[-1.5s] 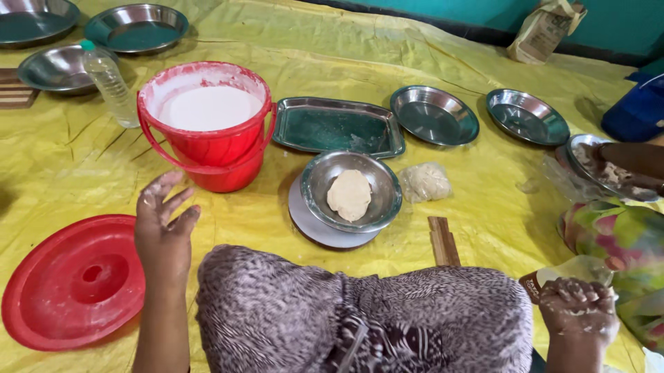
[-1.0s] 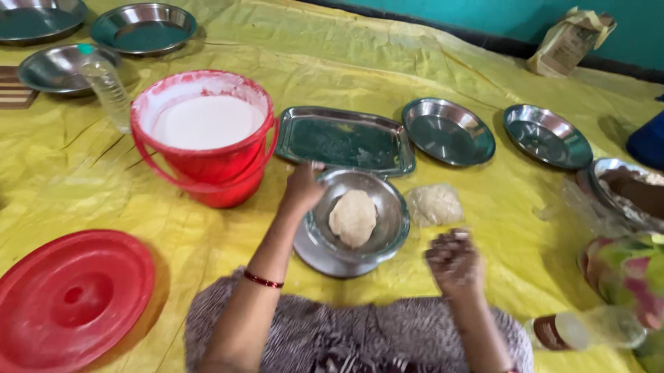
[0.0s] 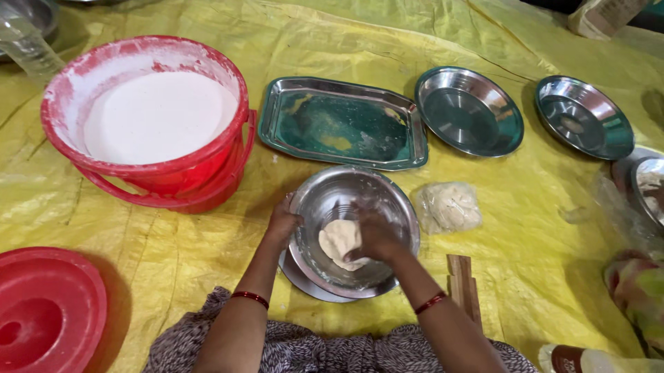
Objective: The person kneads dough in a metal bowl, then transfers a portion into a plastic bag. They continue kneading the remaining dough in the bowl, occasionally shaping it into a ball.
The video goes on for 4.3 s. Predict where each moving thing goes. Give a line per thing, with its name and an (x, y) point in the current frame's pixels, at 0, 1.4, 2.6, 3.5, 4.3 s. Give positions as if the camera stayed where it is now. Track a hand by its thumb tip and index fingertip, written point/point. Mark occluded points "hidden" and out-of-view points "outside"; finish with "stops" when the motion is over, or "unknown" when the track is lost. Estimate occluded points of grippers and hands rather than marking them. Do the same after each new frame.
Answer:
lump of dough: (342, 243) (331, 246) (331, 228) (347, 233) (348, 249)
right hand: (345, 262)/(350, 204) (334, 271)/(319, 239) (317, 239)/(322, 206) (330, 232)/(332, 215) (361, 270)/(348, 231)

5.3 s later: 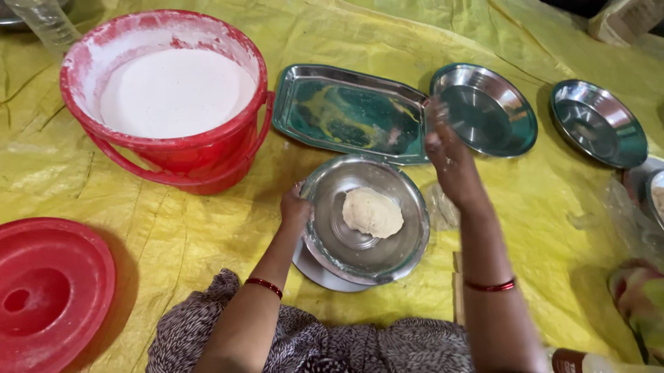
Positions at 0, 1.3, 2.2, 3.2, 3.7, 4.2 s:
left hand: (311, 204)/(311, 178) (350, 201)/(345, 177) (361, 202)/(358, 190) (372, 216)/(377, 212) (360, 210)/(364, 206) (355, 213)/(359, 206)
right hand: (428, 145)/(428, 121) (392, 196)/(383, 184) (421, 196)/(388, 167) (406, 208)/(394, 170) (414, 212)/(392, 168) (418, 208)/(401, 166)

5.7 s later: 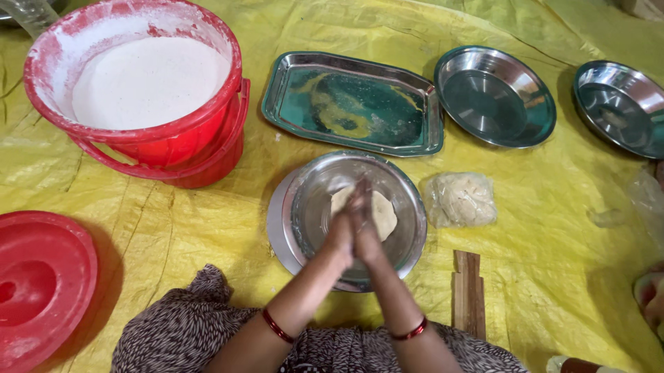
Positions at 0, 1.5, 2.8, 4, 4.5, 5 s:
left hand: (356, 198)/(367, 196) (360, 202)/(363, 188) (326, 176)/(334, 178) (333, 181)/(334, 192) (338, 183)/(340, 171) (345, 179)/(348, 176)
right hand: (360, 196)/(368, 175) (389, 191)/(383, 178) (352, 225)/(337, 189) (319, 235)/(318, 201) (412, 192)/(380, 168) (394, 208)/(363, 160)

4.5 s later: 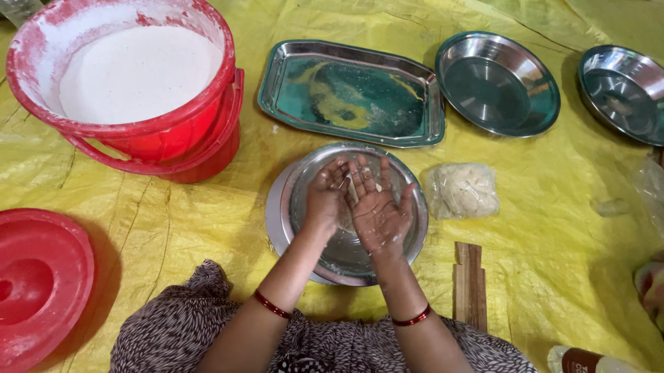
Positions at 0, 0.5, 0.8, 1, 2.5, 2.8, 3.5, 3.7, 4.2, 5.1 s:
left hand: (337, 176)/(339, 163) (345, 171)/(347, 168) (328, 165)/(341, 183) (328, 165)/(344, 185) (335, 174)/(348, 172) (313, 157)/(361, 173) (307, 168)/(343, 183) (303, 167)/(346, 184) (304, 167)/(337, 179) (325, 170)/(328, 192)
right hand: (412, 183)/(380, 159) (395, 201)/(362, 151) (381, 206)/(344, 160) (393, 196)/(344, 161) (341, 210)/(345, 178) (359, 192)/(360, 173) (310, 244)/(324, 217) (331, 252)/(328, 202) (344, 238)/(344, 195) (323, 228)/(324, 199)

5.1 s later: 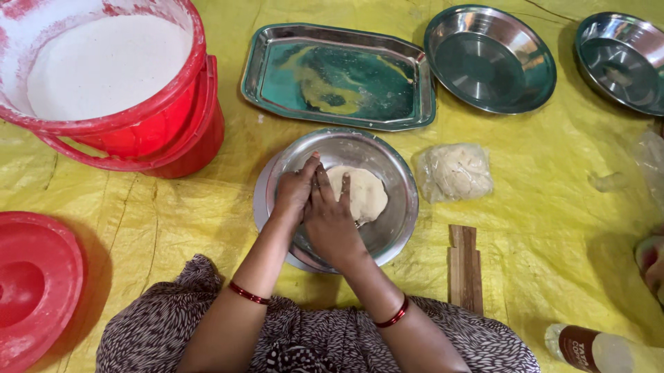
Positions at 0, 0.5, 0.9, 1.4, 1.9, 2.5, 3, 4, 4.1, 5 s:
left hand: (315, 158)/(319, 180) (338, 165)/(346, 156) (325, 173)/(330, 170) (319, 152)/(349, 152) (310, 157)/(340, 154) (293, 150)/(345, 147) (288, 151)/(334, 148) (317, 157)/(353, 153) (310, 158)/(345, 162) (295, 158)/(333, 151)
right hand: (314, 216)/(314, 187) (356, 180)/(350, 147) (319, 208)/(308, 157) (349, 174)/(350, 155) (356, 169)/(355, 150) (328, 208)/(327, 187) (324, 211)/(323, 183) (346, 183)/(347, 176) (335, 191)/(344, 169) (323, 201)/(327, 175)

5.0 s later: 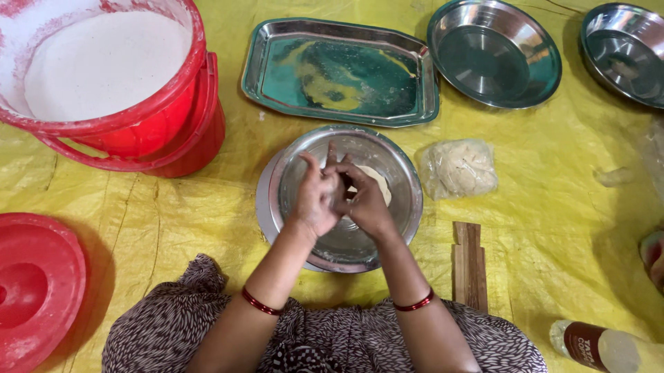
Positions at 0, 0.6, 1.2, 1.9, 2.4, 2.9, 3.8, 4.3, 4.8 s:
left hand: (298, 156)/(336, 147) (362, 229)/(348, 140) (342, 220)/(366, 171) (399, 210)/(373, 161) (351, 177)/(367, 184) (408, 220)/(370, 180) (348, 164)/(350, 157) (349, 168)/(353, 167) (342, 181)/(345, 161)
right hand: (326, 199)/(330, 173) (339, 189)/(361, 144) (364, 167)/(369, 142) (450, 164)/(403, 131) (397, 196)/(374, 136) (441, 170)/(405, 151) (433, 159)/(410, 124) (427, 160)/(401, 122) (389, 169)/(386, 126)

